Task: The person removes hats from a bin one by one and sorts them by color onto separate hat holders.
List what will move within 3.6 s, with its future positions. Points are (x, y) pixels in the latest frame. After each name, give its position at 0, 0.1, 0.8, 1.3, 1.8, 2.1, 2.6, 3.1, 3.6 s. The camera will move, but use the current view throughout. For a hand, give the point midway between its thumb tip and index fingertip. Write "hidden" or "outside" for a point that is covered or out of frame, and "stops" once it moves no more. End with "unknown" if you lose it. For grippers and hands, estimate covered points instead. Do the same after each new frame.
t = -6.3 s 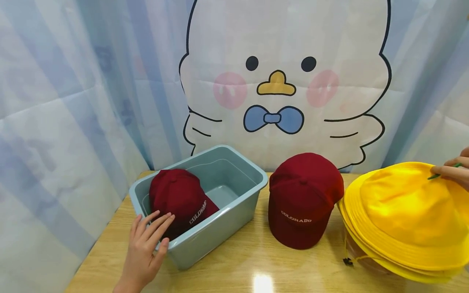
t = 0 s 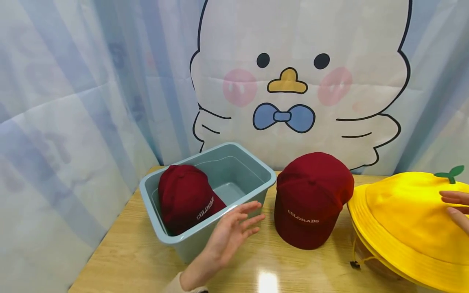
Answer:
left hand: (255, 207) (243, 205) (170, 203) (169, 211) (170, 213) stops

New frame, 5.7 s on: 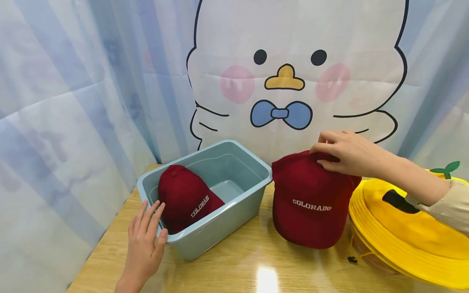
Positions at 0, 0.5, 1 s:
maroon Colorado baseball cap: (312, 195) (314, 195) (322, 164)
right hand: (316, 159) (325, 156) (329, 120)

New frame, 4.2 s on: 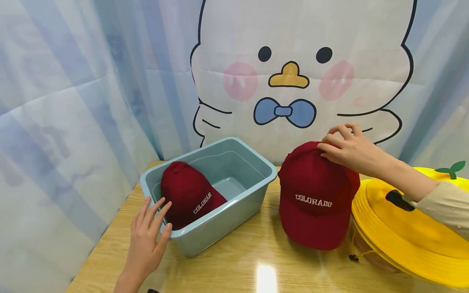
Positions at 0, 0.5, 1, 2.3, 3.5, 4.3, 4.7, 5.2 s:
left hand: (174, 212) (175, 210) (175, 211) (188, 206) (309, 156) (304, 150) (302, 154) (300, 162)
right hand: (321, 151) (322, 165) (334, 160) (354, 173) (351, 167) (355, 161) (353, 164) (355, 170)

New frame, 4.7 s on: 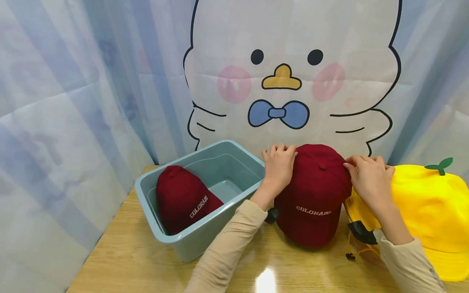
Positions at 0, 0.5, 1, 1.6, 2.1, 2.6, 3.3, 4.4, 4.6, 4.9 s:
maroon Colorado baseball cap: (314, 193) (316, 192) (318, 184) stops
maroon Colorado baseball cap: (185, 198) (185, 198) (185, 198) (185, 198) (185, 198) (185, 198) (185, 197) (191, 195) (193, 194) (194, 189)
left hand: (296, 154) (294, 163) (266, 192) (201, 219) (185, 220) (183, 219) unknown
right hand: (346, 163) (348, 169) (320, 176) (255, 183) (211, 173) (181, 168) (174, 174) (183, 170) (189, 170) (196, 161)

